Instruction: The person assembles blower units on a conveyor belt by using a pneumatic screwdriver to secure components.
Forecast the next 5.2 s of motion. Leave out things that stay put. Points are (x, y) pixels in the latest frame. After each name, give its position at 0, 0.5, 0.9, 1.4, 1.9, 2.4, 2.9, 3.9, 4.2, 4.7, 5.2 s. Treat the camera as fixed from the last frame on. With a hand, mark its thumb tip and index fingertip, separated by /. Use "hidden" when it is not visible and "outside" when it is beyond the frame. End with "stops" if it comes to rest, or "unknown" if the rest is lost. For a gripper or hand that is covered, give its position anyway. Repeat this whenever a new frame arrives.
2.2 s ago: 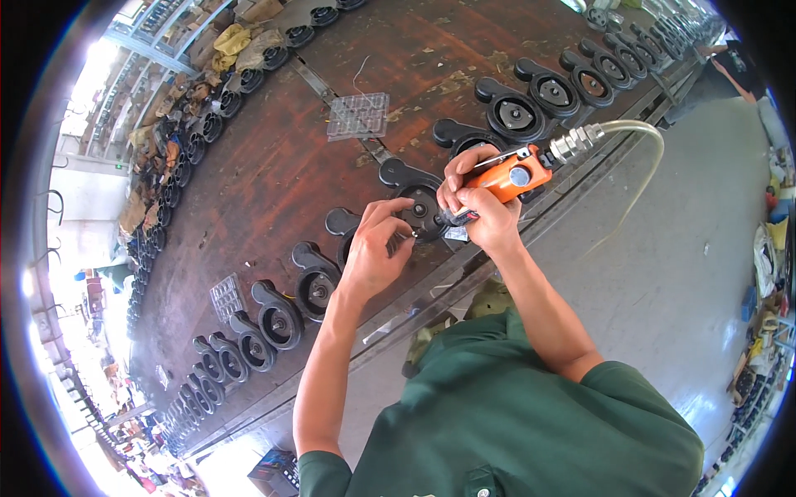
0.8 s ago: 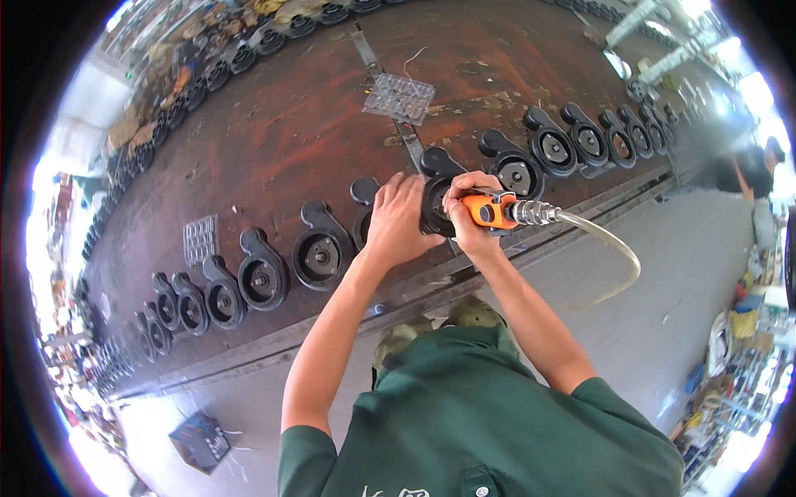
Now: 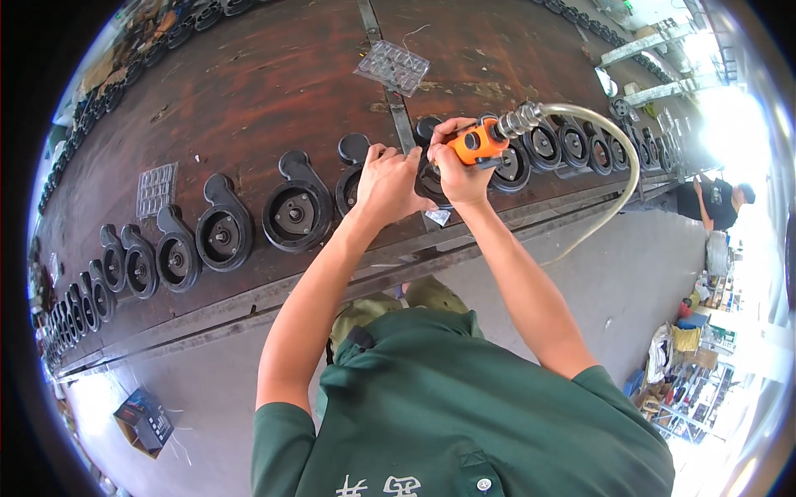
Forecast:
orange pneumatic screwdriver: (478, 143) (474, 140) (469, 136) (517, 163) (520, 169) (521, 171) (506, 169) (617, 171) (618, 168) (597, 159) (560, 144)
left hand: (428, 207)/(415, 151) (428, 208)/(415, 162) (431, 207)/(414, 159) (437, 208)/(417, 148) (436, 207)/(416, 147) (437, 209)/(416, 148) (436, 206)/(416, 146) (502, 176)/(492, 146) (494, 178)/(483, 153) (492, 181)/(486, 149) (485, 181)/(482, 157)
right hand: (435, 144)/(445, 130) (433, 143)/(441, 130) (431, 141)/(437, 127) (474, 158)/(485, 142) (480, 163)/(491, 148) (479, 165)/(491, 150) (465, 164)/(476, 150) (591, 162)/(601, 148) (593, 157)/(603, 144) (569, 147)/(579, 135) (531, 140)/(539, 128)

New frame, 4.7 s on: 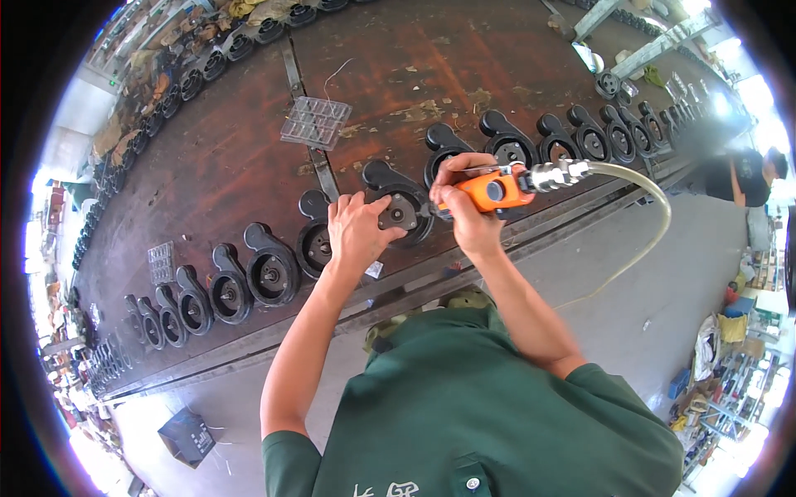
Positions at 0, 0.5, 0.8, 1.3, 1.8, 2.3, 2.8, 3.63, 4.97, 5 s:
orange pneumatic screwdriver: (493, 190) (452, 178) (445, 153) (438, 152) (437, 149) (422, 149) (408, 142) (452, 169) (440, 182) (439, 186)
right hand: (441, 188)/(453, 166) (410, 185)/(415, 167) (402, 162)/(407, 143) (398, 163)/(401, 147) (395, 163)/(397, 147) (387, 167)/(387, 152) (380, 160)/(373, 147) (413, 185)/(413, 172) (405, 199)/(406, 184) (404, 203)/(403, 189)

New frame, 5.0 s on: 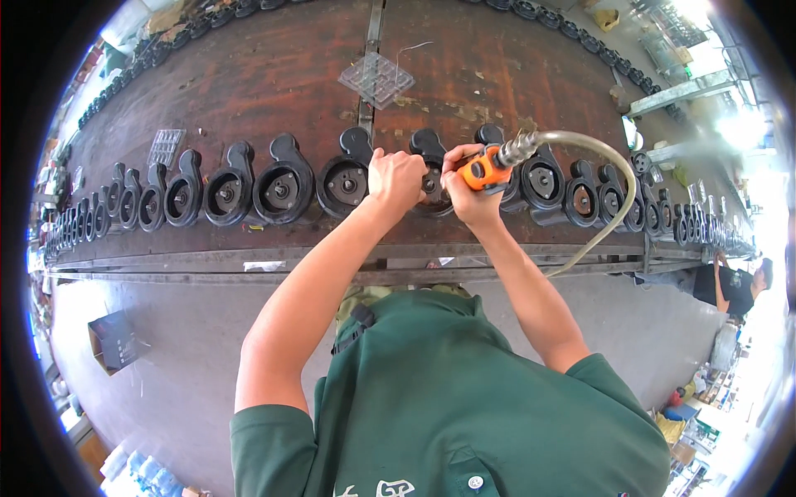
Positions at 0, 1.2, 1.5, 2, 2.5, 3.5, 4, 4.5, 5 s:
orange pneumatic screwdriver: (485, 170) (468, 139) (467, 140) (453, 144) (442, 147) (492, 130) (495, 132) (481, 130) (500, 174)
left hand: (421, 198)/(421, 175) (422, 196)/(411, 180) (422, 197)/(409, 180) (420, 193)/(405, 177) (422, 192)/(400, 180) (417, 182)/(406, 182) stops
right hand: (447, 172)/(453, 158) (424, 145)/(430, 128) (425, 144)/(431, 127) (414, 150)/(418, 135) (405, 159)/(408, 145) (455, 129)/(458, 114) (456, 133)/(461, 118) (442, 138)/(447, 124) (461, 173)/(465, 154)

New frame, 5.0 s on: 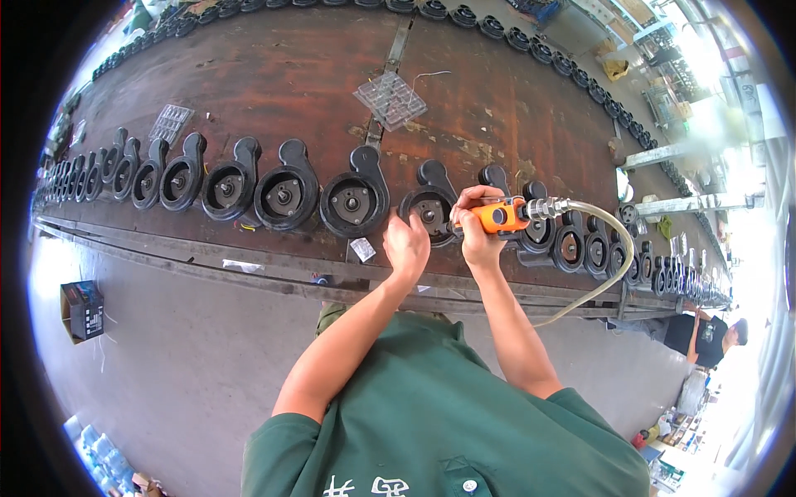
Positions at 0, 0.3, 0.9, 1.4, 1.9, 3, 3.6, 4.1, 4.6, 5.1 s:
orange pneumatic screwdriver: (501, 216) (504, 219) (496, 225) (496, 232) (567, 270) (587, 253) (584, 224) (561, 210) (558, 202) (560, 188)
left hand: (415, 211)/(401, 208) (413, 212)/(399, 210) (416, 214)/(407, 211) (423, 220)/(412, 212) (402, 217)/(387, 214) (469, 226)/(485, 198) (469, 226)/(486, 200) (470, 229)/(476, 200) (468, 224)/(468, 209) (469, 225)/(469, 207)
right hand: (464, 210)/(472, 193) (465, 212)/(475, 197) (457, 221)/(463, 206) (457, 225)/(467, 211) (536, 250)/(546, 239) (560, 238)/(573, 227) (556, 209)/(568, 198) (533, 196)/(546, 187) (528, 188)/(538, 179) (532, 176)/(541, 168)

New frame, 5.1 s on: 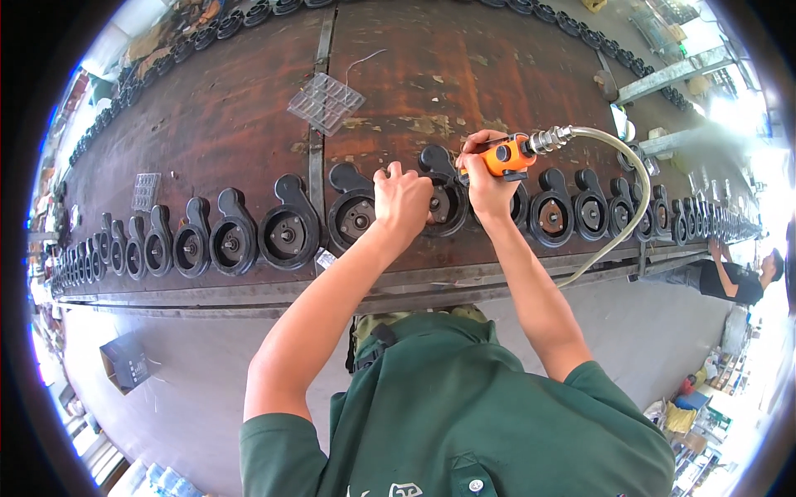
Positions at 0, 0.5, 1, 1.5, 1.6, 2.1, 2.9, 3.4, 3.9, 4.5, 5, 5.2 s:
orange pneumatic screwdriver: (506, 155) (505, 154) (502, 152) (502, 150) (502, 150) (507, 150) (491, 152) (482, 146) (509, 179) (501, 190) (490, 195) (491, 190)
right hand: (467, 151)/(475, 138) (466, 151)/(474, 137) (464, 149)/(470, 136) (463, 149)/(470, 136) (463, 148)/(469, 135) (467, 147)/(473, 137) (452, 154)/(458, 141) (447, 153)/(452, 140) (468, 181)/(473, 165) (460, 190)/(467, 174) (450, 198)/(457, 182) (450, 195)/(458, 179)

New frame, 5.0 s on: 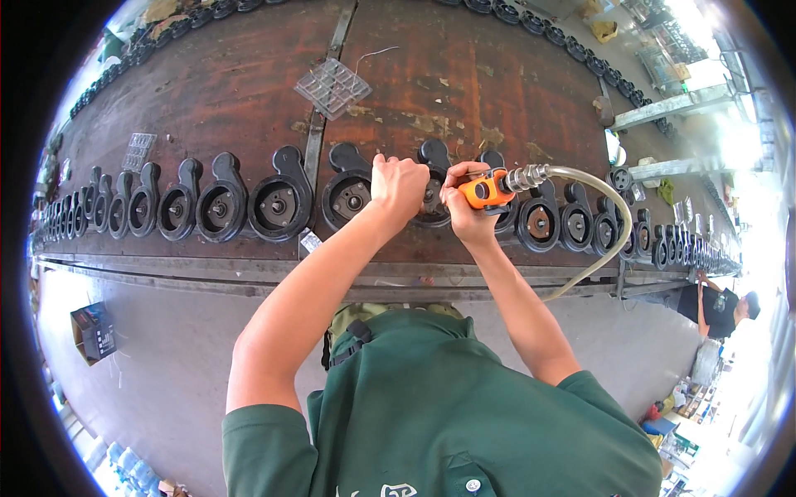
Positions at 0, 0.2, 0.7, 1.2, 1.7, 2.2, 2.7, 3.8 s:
orange pneumatic screwdriver: (486, 190) (487, 185) (506, 157) (498, 156) (480, 158) (475, 156) (449, 152) (500, 143)
left hand: (415, 204)/(415, 185) (414, 201)/(418, 182) (435, 237)/(417, 236) (424, 207)/(410, 203) stops
right hand: (447, 188)/(456, 174) (448, 186)/(457, 171) (466, 155)/(475, 139) (461, 152)/(467, 137) (438, 157)/(446, 141) (434, 156)/(441, 140) (411, 160)/(415, 144) (461, 144)/(465, 129)

